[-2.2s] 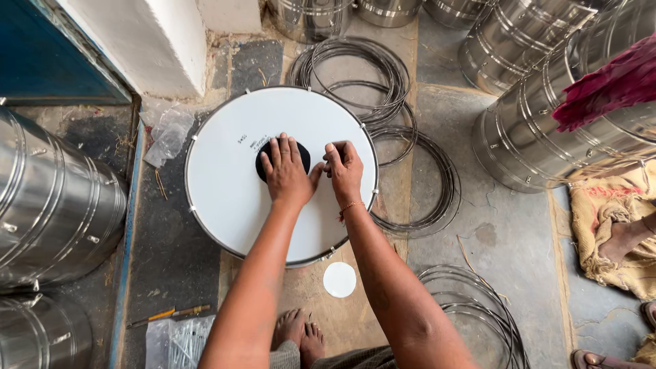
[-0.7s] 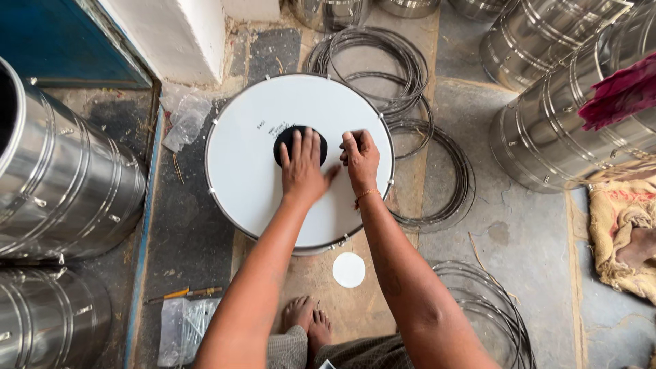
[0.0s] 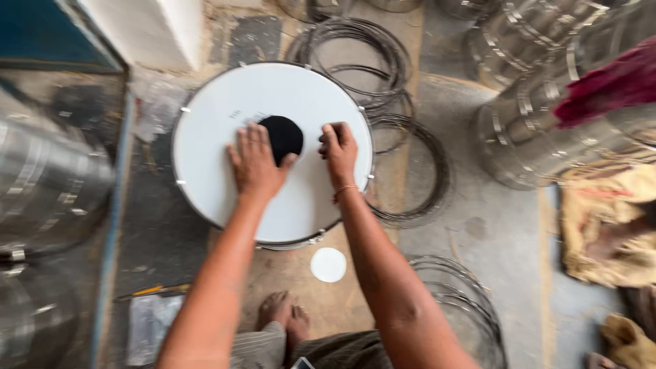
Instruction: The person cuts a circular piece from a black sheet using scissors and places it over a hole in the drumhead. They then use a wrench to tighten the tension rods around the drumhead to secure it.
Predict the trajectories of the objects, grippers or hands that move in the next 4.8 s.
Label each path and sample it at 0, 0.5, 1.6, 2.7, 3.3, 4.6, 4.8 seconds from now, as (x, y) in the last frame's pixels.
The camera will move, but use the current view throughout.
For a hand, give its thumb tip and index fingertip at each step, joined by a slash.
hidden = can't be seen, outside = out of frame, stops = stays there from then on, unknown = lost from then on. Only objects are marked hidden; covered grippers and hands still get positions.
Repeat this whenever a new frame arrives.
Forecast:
steel drum with white head and black center patch: (273, 156) (273, 156) (273, 156) (323, 169) (339, 179) (296, 137) (288, 138)
left hand: (294, 154)/(258, 124) (319, 177)/(286, 143) (329, 180)/(301, 146) (299, 131)/(286, 124) (299, 132)/(289, 133) (258, 95)/(234, 74) (240, 98)/(216, 76)
right hand: (325, 127)/(324, 132) (329, 126)/(329, 135) (330, 126)/(330, 133) (478, 179)/(505, 160) (476, 189)/(481, 165) (385, 193)/(373, 197) (392, 188)/(381, 192)

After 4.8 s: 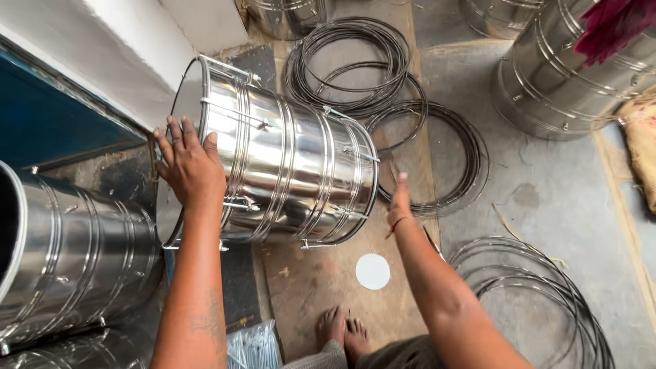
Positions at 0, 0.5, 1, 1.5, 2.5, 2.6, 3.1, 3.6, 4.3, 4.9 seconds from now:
steel drum with white head and black center patch: (269, 159) (264, 162) (267, 162) (283, 190) (288, 213) (297, 209) (285, 208) (293, 213) (291, 196) (285, 186)
left hand: (214, 131)/(186, 115) (222, 134)/(192, 116) (244, 131)/(220, 106) (324, 201)/(301, 160) (327, 278)/(297, 239) (325, 275)/(298, 239) (315, 288)/(297, 259) (321, 282)/(276, 251) (353, 269)/(338, 229) (362, 255)/(335, 219)
right hand: (400, 173)/(392, 179) (397, 175)/(383, 176) (403, 180)/(407, 188) (324, 192)/(325, 135) outside outside outside outside (401, 353)/(400, 331) (414, 298)/(403, 268)

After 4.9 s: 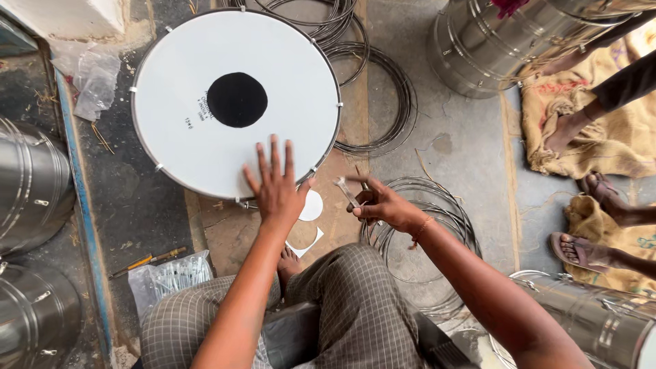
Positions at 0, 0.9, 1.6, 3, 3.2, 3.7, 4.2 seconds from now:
steel drum with white head and black center patch: (237, 106) (247, 104) (241, 103) (218, 100) (226, 107) (218, 112) (219, 114)
small metal wrench: (348, 195) (324, 189) (303, 203) (333, 184) (315, 187) (310, 180) (331, 197)
left hand: (312, 179)/(286, 142) (315, 188)/(303, 145) (312, 178)/(305, 145) (265, 184)/(205, 145) (300, 185)/(278, 142) (298, 186)/(283, 146) (299, 178)/(285, 144)
right hand: (354, 212)/(347, 190) (330, 195)/(325, 186) (297, 208)/(296, 207) (335, 191)/(330, 186) (321, 195)/(316, 192) (316, 179)/(311, 181) (327, 199)/(319, 198)

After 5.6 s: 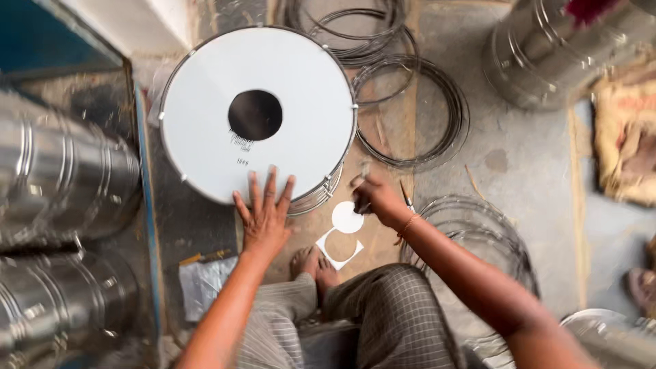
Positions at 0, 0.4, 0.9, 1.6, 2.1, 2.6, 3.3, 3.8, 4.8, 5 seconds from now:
steel drum with white head and black center patch: (258, 118) (253, 122) (254, 122) (256, 133) (256, 132) (262, 128) (262, 118) stops
small metal wrench: (361, 182) (346, 204) (340, 194) (337, 225) (345, 167) (388, 116) (345, 202) (362, 197) (341, 200) (340, 202)
left hand: (307, 218)/(285, 170) (313, 211)/(307, 165) (314, 205)/(307, 168) (314, 212)/(295, 170) (176, 167)/(167, 168) (259, 221)/(231, 174) (330, 202)/(318, 155) (260, 226)/(215, 183) (326, 199)/(331, 170) (325, 196)/(331, 169)
right hand: (359, 182)/(354, 188) (350, 205)/(345, 203) (345, 193)/(337, 193) (335, 228)/(335, 234) (333, 172)/(339, 178) (378, 122)/(377, 119) (352, 207)/(347, 208) (360, 197)/(357, 197) (349, 200)/(342, 202) (344, 205)/(335, 206)

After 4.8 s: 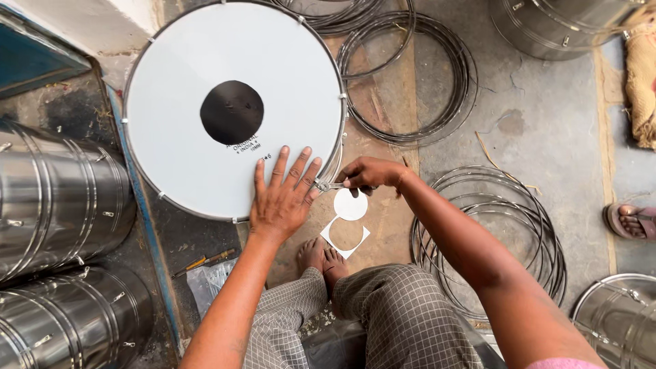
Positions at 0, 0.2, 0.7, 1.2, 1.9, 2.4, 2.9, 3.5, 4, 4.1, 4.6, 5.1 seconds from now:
steel drum with white head and black center patch: (234, 112) (233, 109) (232, 107) (234, 108) (234, 123) (248, 125) (240, 128) (231, 118) (235, 119) (235, 119) (235, 106) (228, 118)
small metal wrench: (337, 186) (336, 188) (321, 227) (333, 189) (373, 206) (348, 163) (379, 94) (356, 197) (355, 195) (354, 192) (360, 92) (342, 195)
left hand: (316, 191)/(318, 159) (315, 188)/(319, 158) (314, 188)/(317, 156) (314, 189)/(316, 158) (294, 220)/(264, 177) (162, 175)/(166, 177) (230, 217)/(170, 190) (326, 202)/(286, 158) (246, 244)/(219, 190) (234, 224)/(180, 195) (204, 194)/(204, 206) (324, 177)/(320, 144)
right hand: (345, 186)/(339, 187) (341, 191)/(331, 192) (323, 238)/(322, 232) (339, 194)/(332, 198) (367, 204)/(362, 208) (330, 169)/(339, 172) (364, 99)/(371, 105) (358, 201)/(354, 198) (355, 203)/(356, 203) (351, 195)/(354, 194) (353, 107)/(359, 111) (351, 198)/(347, 195)

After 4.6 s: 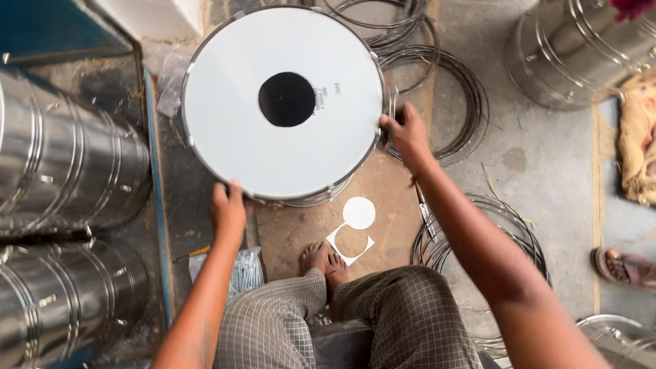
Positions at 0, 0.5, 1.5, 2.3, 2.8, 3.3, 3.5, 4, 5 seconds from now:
small metal wrench: (393, 108) (361, 201) (334, 230) (357, 193) (361, 199) (365, 204) (379, 220) (372, 212) (360, 191)
left hand: (237, 183)/(234, 194) (354, 178)/(355, 148) (350, 176)/(357, 146) (353, 176)/(358, 147) (354, 175)/(359, 146) (344, 210)/(325, 168) (318, 199)/(271, 168) (337, 211)/(321, 162) (352, 181)/(348, 148)
right hand: (384, 120)/(389, 125) (369, 204)/(365, 202) (332, 241)/(328, 236) (363, 198)/(360, 201) (325, 212)/(321, 209) (362, 220)/(360, 218) (376, 225)/(376, 224) (376, 215)/(371, 213) (362, 191)/(357, 192)

